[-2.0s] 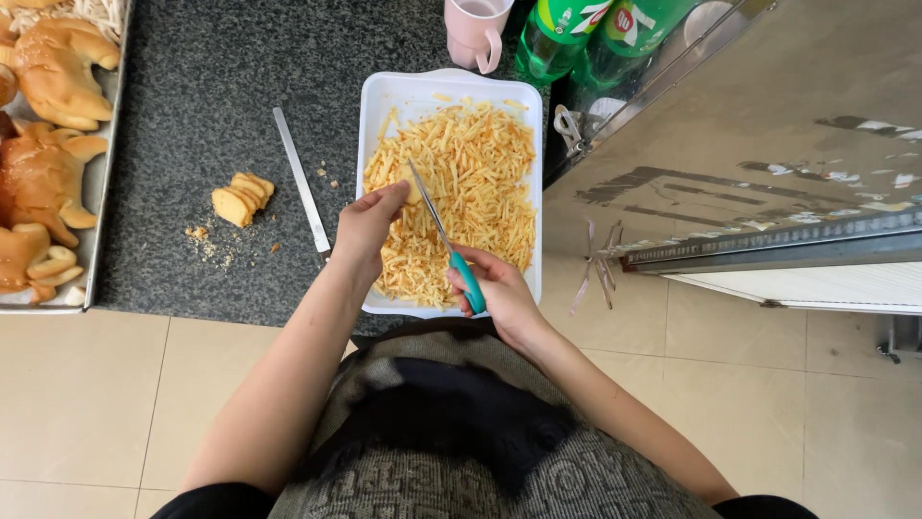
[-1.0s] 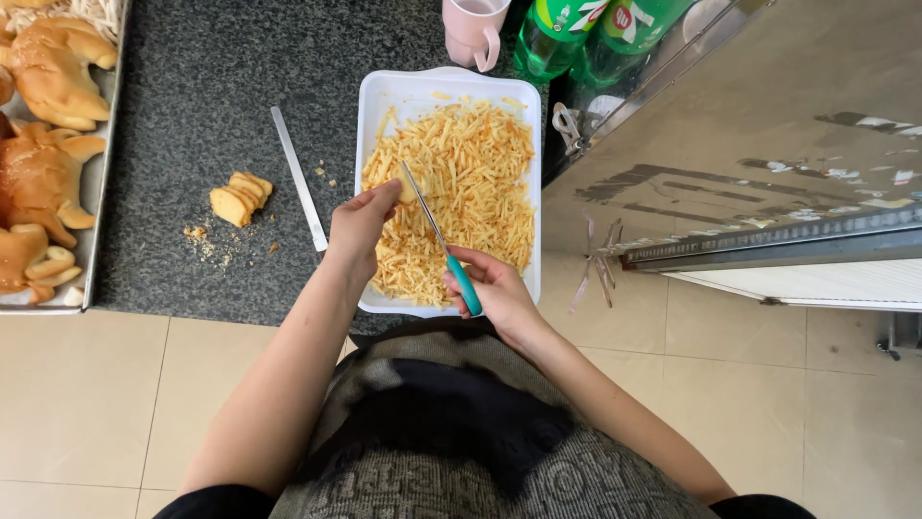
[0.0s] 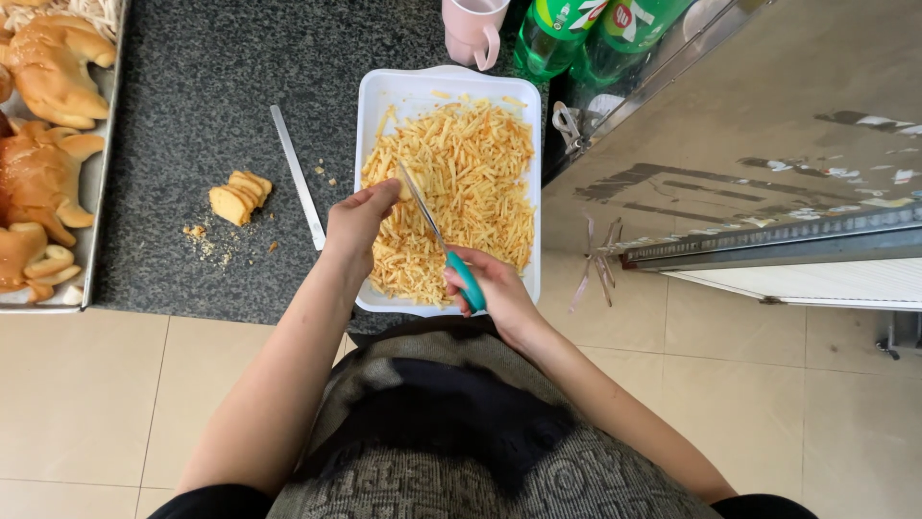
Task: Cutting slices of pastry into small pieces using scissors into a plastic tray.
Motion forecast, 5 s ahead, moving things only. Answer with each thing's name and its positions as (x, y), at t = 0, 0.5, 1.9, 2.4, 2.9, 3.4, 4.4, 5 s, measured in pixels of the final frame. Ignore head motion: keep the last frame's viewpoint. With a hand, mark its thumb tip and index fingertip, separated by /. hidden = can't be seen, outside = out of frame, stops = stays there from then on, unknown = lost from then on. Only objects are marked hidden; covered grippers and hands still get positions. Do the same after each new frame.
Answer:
yellow pastry slice: (226, 205) (226, 205) (226, 205) (226, 205) (223, 206) (223, 214) (405, 178) (412, 178)
left hand: (394, 185)/(397, 188) (391, 184)/(396, 186) (386, 185)/(382, 181) (387, 186)/(379, 186) (283, 209)/(251, 207) (254, 219)/(206, 191) (391, 176)/(400, 177) (402, 176)/(403, 180)

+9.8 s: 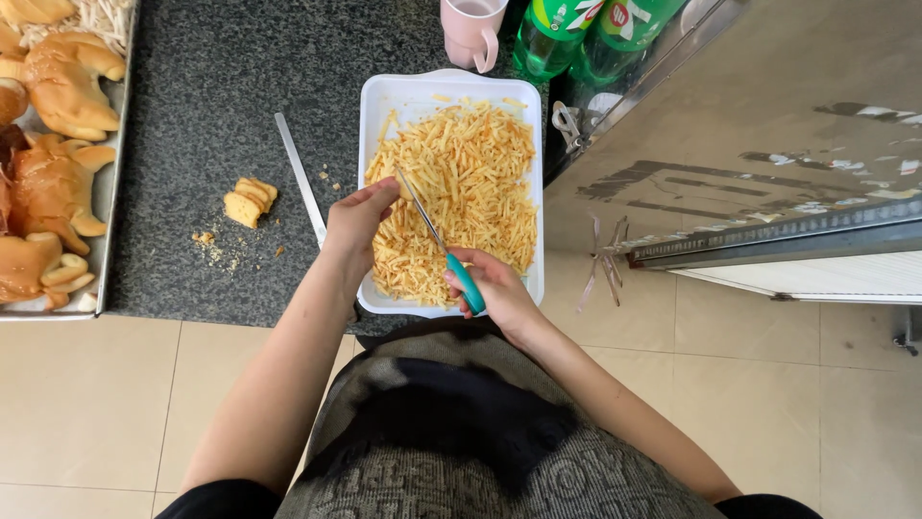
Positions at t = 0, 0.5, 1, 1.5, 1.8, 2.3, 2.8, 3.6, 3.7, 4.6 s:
yellow pastry slice: (241, 209) (241, 209) (241, 209) (241, 209) (241, 209) (243, 208) (250, 217) (391, 182) (388, 182) (383, 181)
left hand: (393, 186)/(396, 184) (400, 190)/(399, 186) (396, 190)/(394, 188) (380, 200)/(373, 191) (321, 204)/(322, 210) (248, 221)/(219, 197) (255, 218)/(241, 214) (383, 180)/(389, 186) stops
right hand: (450, 275)/(445, 257) (447, 276)/(443, 255) (446, 282)/(442, 257) (457, 268)/(455, 265) (457, 267)/(456, 266) (457, 268)/(457, 262) (453, 269)/(454, 262) (445, 270)/(431, 260) stops

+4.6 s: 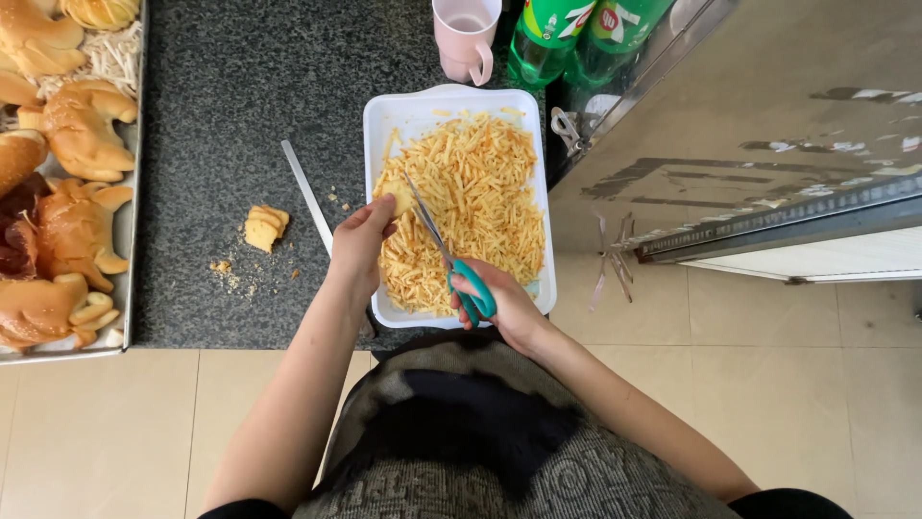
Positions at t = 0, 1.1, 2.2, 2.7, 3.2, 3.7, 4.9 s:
teal-handled scissors: (449, 259) (448, 263) (442, 264) (440, 265) (440, 268) (441, 272) (460, 235)
left hand: (389, 198)/(396, 203) (397, 202)/(401, 203) (388, 205)/(389, 206) (392, 207)/(394, 207) (391, 206)/(393, 207) (391, 210)/(390, 205) (370, 217)/(361, 213)
right hand: (455, 276)/(442, 269) (452, 287)/(444, 266) (447, 291)/(440, 264) (446, 291)/(441, 265) (444, 297)/(440, 268) (445, 300)/(442, 273) (467, 250)/(465, 239)

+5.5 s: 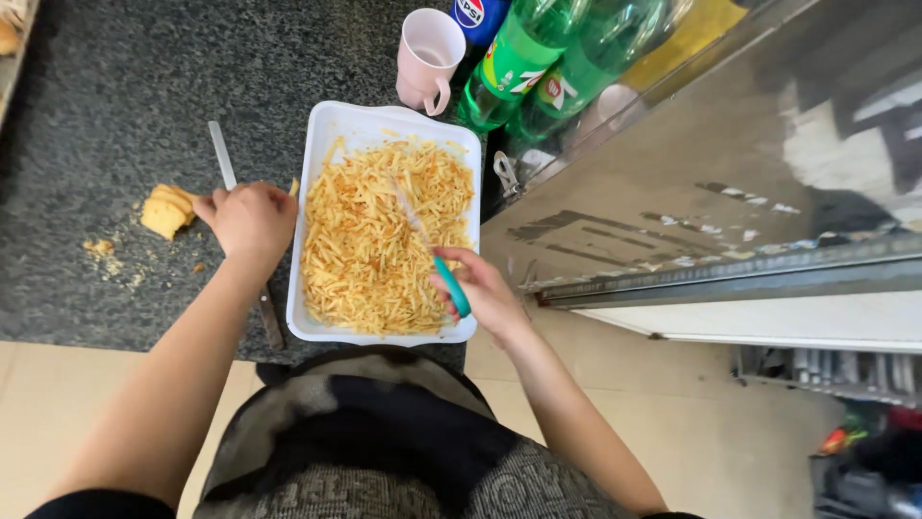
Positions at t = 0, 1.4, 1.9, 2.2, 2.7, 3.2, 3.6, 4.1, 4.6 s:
teal-handled scissors: (434, 255) (410, 175) (432, 178) (417, 168) (395, 172) (406, 173) (370, 184) (395, 173) (404, 163)
left hand: (282, 198)/(272, 209) (353, 253)/(319, 215) stops
right hand: (434, 277)/(432, 259) (419, 196)/(429, 173) (453, 195)/(442, 176) (435, 186)/(439, 161) (405, 188)/(408, 170) (413, 181)/(424, 176) (378, 189)/(389, 194) (403, 187)/(414, 174) (413, 177)/(417, 162)

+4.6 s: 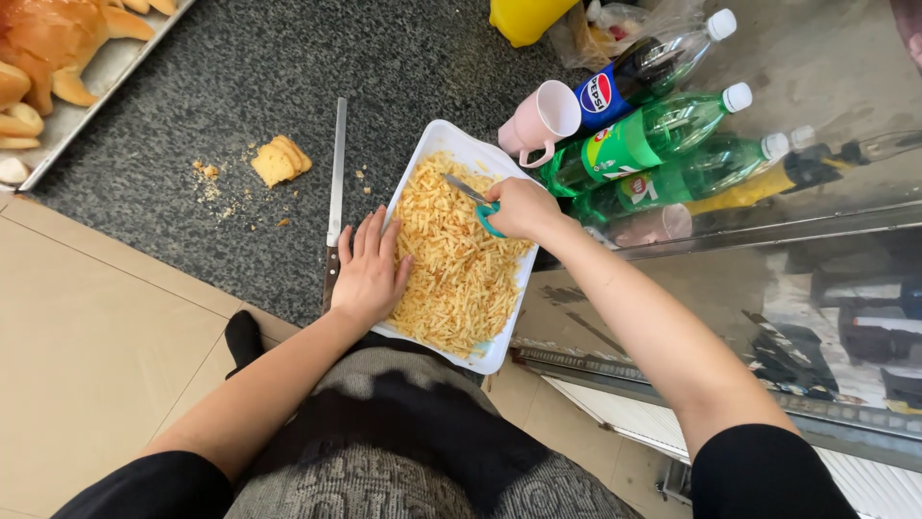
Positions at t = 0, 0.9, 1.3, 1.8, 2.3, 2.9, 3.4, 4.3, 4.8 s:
teal-handled scissors: (481, 202) (509, 246) (508, 249) (499, 262) (538, 236) (526, 233) (541, 246) (540, 245) (529, 248)
right hand: (486, 217)/(490, 204) (514, 270)/(516, 248) (515, 276)/(516, 253) (510, 283)/(505, 265) (542, 266)/(549, 241) (537, 252)/(530, 235) (549, 272)/(551, 252) (547, 266)/(551, 256) (531, 265)/(533, 257)

